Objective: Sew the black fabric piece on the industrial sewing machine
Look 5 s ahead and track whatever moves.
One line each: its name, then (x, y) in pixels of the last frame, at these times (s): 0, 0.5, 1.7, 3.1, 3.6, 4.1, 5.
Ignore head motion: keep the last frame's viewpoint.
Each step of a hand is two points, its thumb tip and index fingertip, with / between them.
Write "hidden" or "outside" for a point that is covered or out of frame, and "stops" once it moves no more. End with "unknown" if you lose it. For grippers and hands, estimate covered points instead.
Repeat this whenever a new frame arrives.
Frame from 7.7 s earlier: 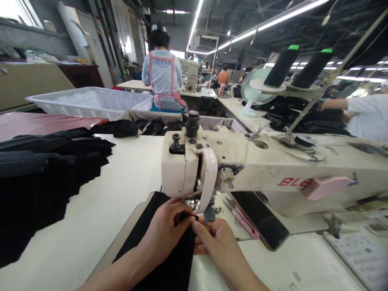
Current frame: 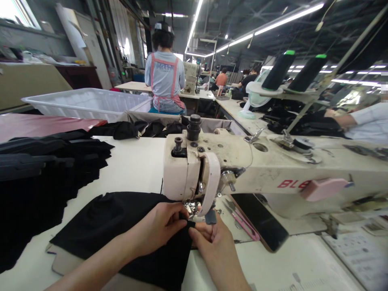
black fabric piece with beige lining: (123, 233) (120, 235) (118, 231) (120, 219) (119, 217) stops
left hand: (186, 222)/(189, 223) (178, 215)/(180, 223) (173, 242)/(178, 246) (179, 222)/(185, 228) (183, 221)/(185, 233) (179, 216)/(182, 225) (176, 214)/(177, 223)
right hand: (188, 227)/(195, 211) (189, 256)/(179, 228) (197, 247)/(187, 237) (197, 258)/(182, 227) (202, 252)/(185, 224) (201, 242)/(187, 217) (202, 239)/(185, 219)

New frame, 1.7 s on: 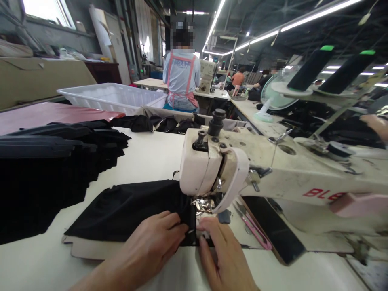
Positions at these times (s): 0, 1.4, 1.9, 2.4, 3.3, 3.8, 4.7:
black fabric piece with beige lining: (132, 215) (134, 205) (134, 203) (134, 201) (134, 200) (132, 201) (129, 201)
left hand: (182, 235)/(186, 239) (188, 217)/(194, 223) (192, 216)/(194, 228) (189, 211)/(190, 220) (186, 209)/(186, 217) (187, 207)/(188, 218) (187, 197)/(191, 202)
right hand: (205, 244)/(196, 233) (203, 255)/(190, 222) (208, 250)/(194, 219) (208, 240)/(195, 213) (210, 238)/(194, 214) (211, 239)/(194, 214) (212, 236)/(201, 225)

